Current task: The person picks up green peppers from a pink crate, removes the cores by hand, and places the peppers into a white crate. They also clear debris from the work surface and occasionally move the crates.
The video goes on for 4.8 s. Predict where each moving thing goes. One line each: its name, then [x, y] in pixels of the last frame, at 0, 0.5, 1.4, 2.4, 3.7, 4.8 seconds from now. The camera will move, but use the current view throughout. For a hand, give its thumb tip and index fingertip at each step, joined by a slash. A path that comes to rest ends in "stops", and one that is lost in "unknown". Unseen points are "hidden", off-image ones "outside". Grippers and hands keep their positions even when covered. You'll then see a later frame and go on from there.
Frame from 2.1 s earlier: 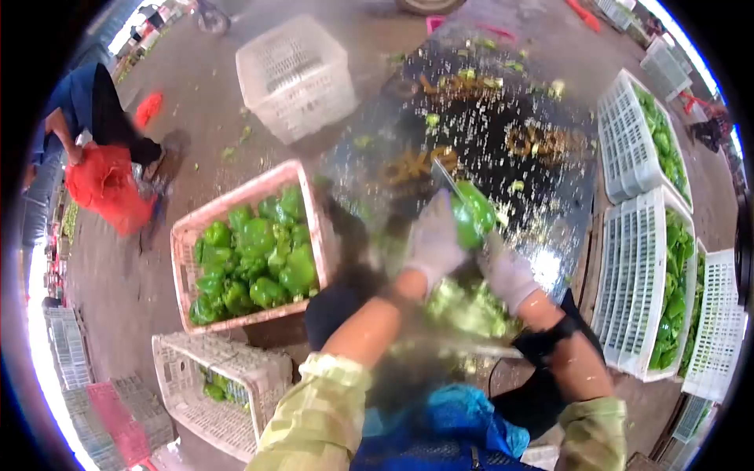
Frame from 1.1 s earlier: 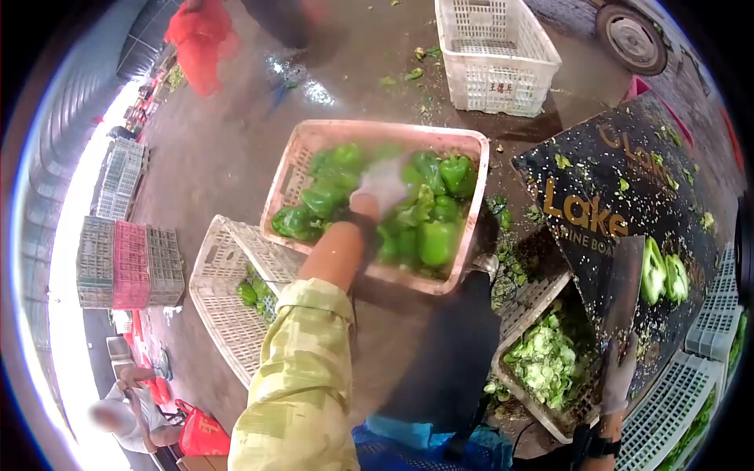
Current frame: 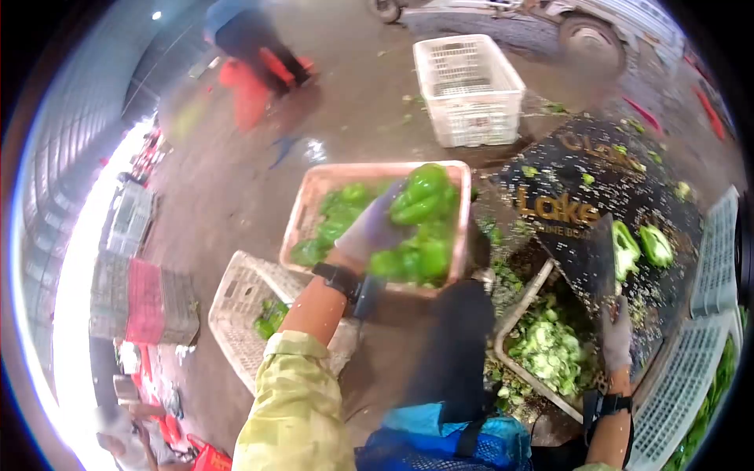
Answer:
cleaver with wooden handle: [604, 265] [640, 288] [616, 289] [637, 244] [611, 271] [613, 269]
green pepper half: [429, 186] [595, 267] [594, 261] hidden [640, 250] [640, 250]
green pepper half: [417, 203] [586, 265] [585, 257] [618, 238] stops
left hand: [404, 185]/[426, 183] [581, 286]/[590, 258] [577, 269]/[578, 241] [600, 230]/[587, 201] [448, 260]/[437, 257] [570, 258]/[579, 238]
right hand: [605, 310]/[618, 296] [627, 343]/[642, 330] [614, 344]/[625, 333] [633, 297]/[643, 284] [599, 311]/[613, 303] [599, 313]/[611, 306]

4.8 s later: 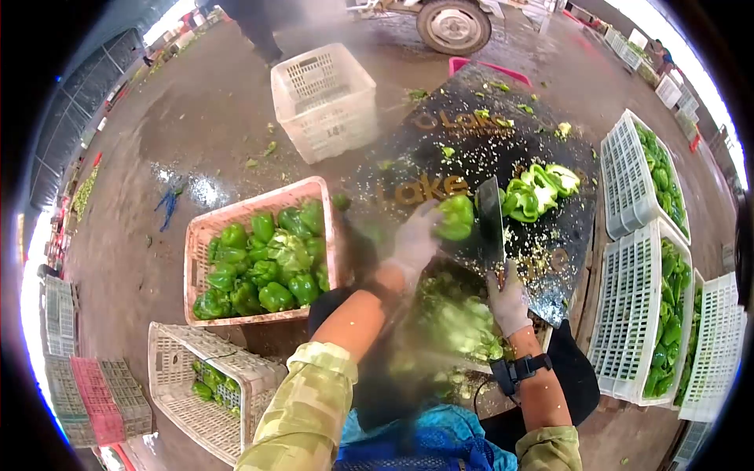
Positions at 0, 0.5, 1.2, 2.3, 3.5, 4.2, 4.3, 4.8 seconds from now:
cleaver with wooden handle: [492, 230] [585, 249] [553, 254] [564, 252] [507, 271] [500, 248] [500, 249] [528, 249]
large green bell pepper: [455, 218] [471, 232] [467, 232] [490, 235] [496, 242] [493, 242] [493, 243] [476, 241]
left hand: [439, 235]/[442, 213] [441, 247]/[462, 243] [472, 238]/[455, 210] [478, 266]/[475, 206] [492, 262]/[479, 221] [479, 263]/[472, 217] [477, 263]/[473, 218] [465, 266]/[460, 215]
right hand: [491, 276]/[504, 265] [565, 282]/[586, 264] [471, 266]/[485, 223] [559, 297]/[579, 269] [523, 344]/[535, 317] [512, 303]/[522, 288] [511, 306]/[520, 290] [526, 320]/[534, 298]

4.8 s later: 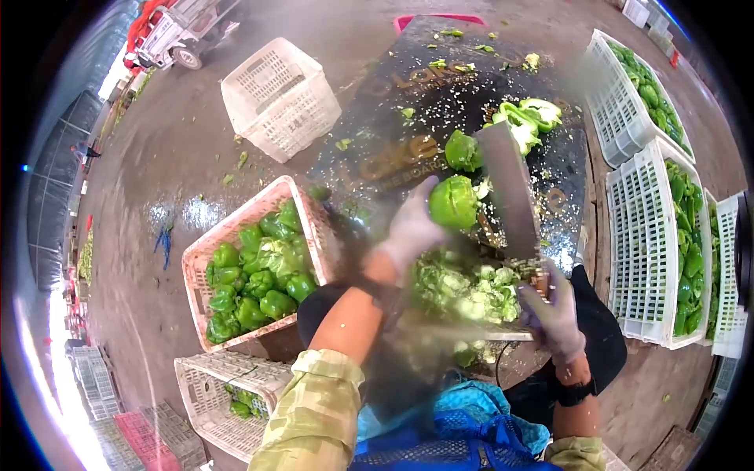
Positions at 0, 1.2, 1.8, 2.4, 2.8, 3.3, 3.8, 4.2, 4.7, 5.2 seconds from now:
cleaver with wooden handle: [512, 200] [547, 190] stops
large green bell pepper: [454, 203] [473, 214] [494, 213] [510, 237] [498, 231] [486, 239] [489, 223] [482, 200] [479, 200] [504, 229]
left hand: [447, 233]/[430, 178] [464, 196]/[463, 185] [484, 211]/[468, 183] [477, 190]/[510, 204] [483, 193]/[511, 194] [469, 191]/[498, 196] [474, 186]/[486, 183] [490, 197]/[456, 168] [461, 182]/[489, 165] [481, 247]/[496, 197]
right hand: [523, 284]/[530, 255] [491, 235]/[505, 199] [508, 234]/[530, 209] [510, 272]/[520, 232] [493, 264]/[505, 227] [487, 257]/[493, 226] [476, 235]/[493, 208] [490, 226]/[503, 200] [528, 219]/[560, 163] [517, 232]/[504, 193]

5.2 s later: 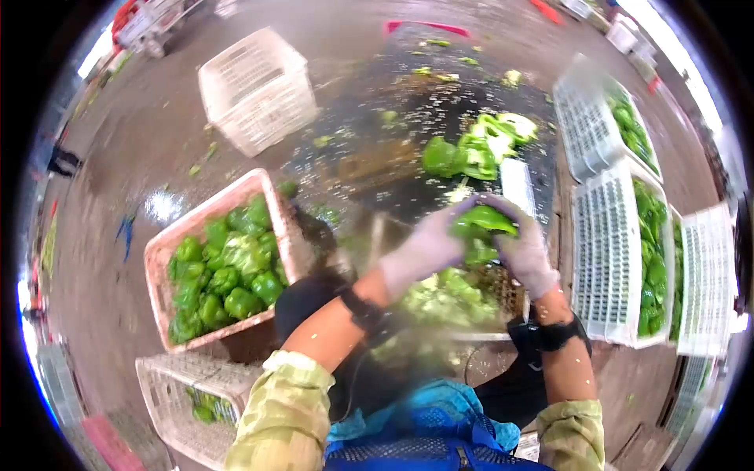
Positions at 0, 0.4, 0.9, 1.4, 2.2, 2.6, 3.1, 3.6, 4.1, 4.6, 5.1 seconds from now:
green pepper half: [441, 157] [441, 157] [441, 157] [441, 157] [441, 157] [441, 157] [437, 155] [454, 175] [454, 208] [463, 205] [462, 211]
large green bell pepper: [483, 232] [486, 223] [512, 228] [454, 240] hidden hidden hidden hidden hidden hidden hidden
left hand: [461, 248]/[477, 202] [463, 219]/[477, 174] [442, 194]/[441, 148] [429, 182]/[449, 195] [448, 166]/[449, 166] [416, 150]/[418, 156] [347, 152]/[366, 152] [400, 161]/[429, 168] [450, 192]/[466, 179] [465, 199]/[454, 176] [458, 193]/[452, 178]
right hand: [496, 236]/[486, 198] [481, 256]/[512, 189] [541, 237]/[525, 207] [467, 260]/[480, 209] [616, 243]/[625, 230] [637, 251]/[645, 238] [436, 169]/[444, 128] [467, 166]/[452, 147] [480, 217]/[475, 185] [463, 220]/[469, 198] [473, 217]/[467, 210]

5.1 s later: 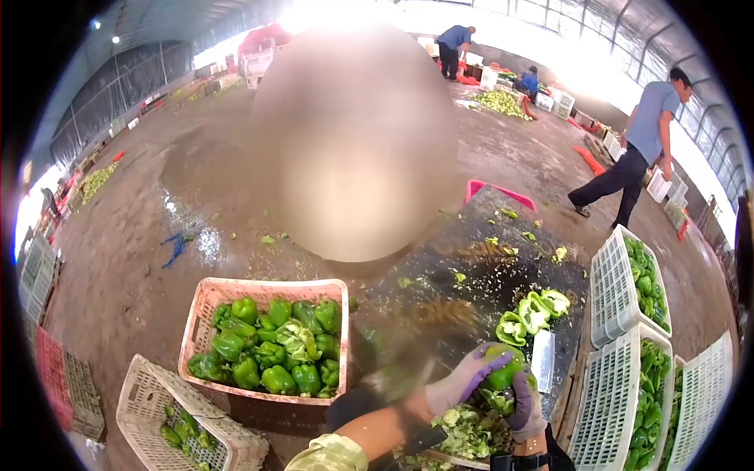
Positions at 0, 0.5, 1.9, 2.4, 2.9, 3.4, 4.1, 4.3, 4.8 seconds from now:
green pepper half: [503, 367] [470, 331] [490, 356] [517, 361] [515, 373] [520, 386] [519, 362] [551, 370] hidden
left hand: [508, 356]/[503, 343] [456, 303]/[480, 305] [482, 336]/[500, 339] [508, 363]/[514, 346] [527, 378]/[529, 363] [526, 394]/[530, 386] [519, 373]/[511, 361] [518, 364]/[514, 361] [511, 354]/[516, 358]
right hand: [513, 373]/[509, 368] [506, 408]/[522, 372] [520, 389]/[521, 373] [529, 369]/[529, 344] [526, 375]/[517, 350] [524, 390]/[517, 357] [519, 363]/[539, 352] [552, 370]/[558, 361] [640, 432]/[649, 434]

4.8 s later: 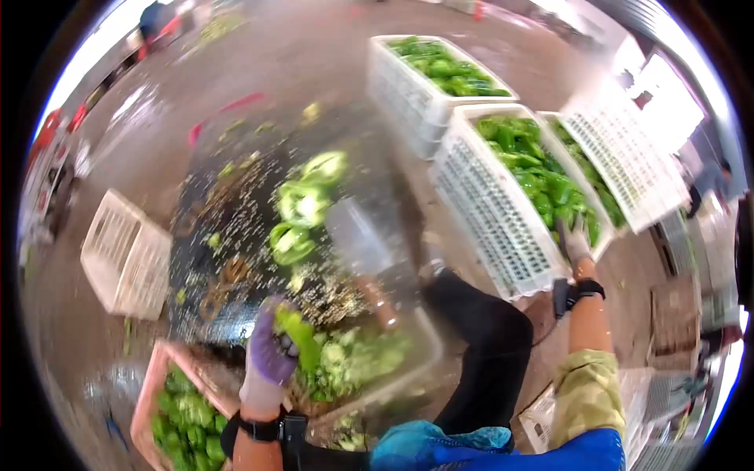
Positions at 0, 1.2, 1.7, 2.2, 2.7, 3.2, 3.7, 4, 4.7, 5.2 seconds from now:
green pepper half: [303, 204] [303, 204] [303, 204] [303, 204] [297, 250] [299, 249] [305, 256] [305, 256] [305, 256] [296, 283]
green pepper half: [291, 244] [291, 244] [291, 244] [284, 243] [281, 305] [265, 315] [334, 287] [357, 261] hidden hidden
left hand: [263, 309]/[278, 301] [264, 326]/[246, 310] [322, 349]/[309, 322] [257, 324]/[243, 300] [274, 338]/[261, 291] [283, 343]/[248, 293] [209, 319]/[226, 296] [238, 311]/[258, 294] [255, 303]/[263, 289] [244, 320]/[258, 297]
right hand: [557, 218]/[572, 211] [396, 286]/[385, 254] [513, 200]/[529, 179] [286, 244]/[281, 238] [288, 314]/[274, 295] [323, 329]/[310, 303] [310, 319]/[294, 307] [363, 261]/[362, 244] [337, 238]/[323, 215] [276, 310]/[271, 274]

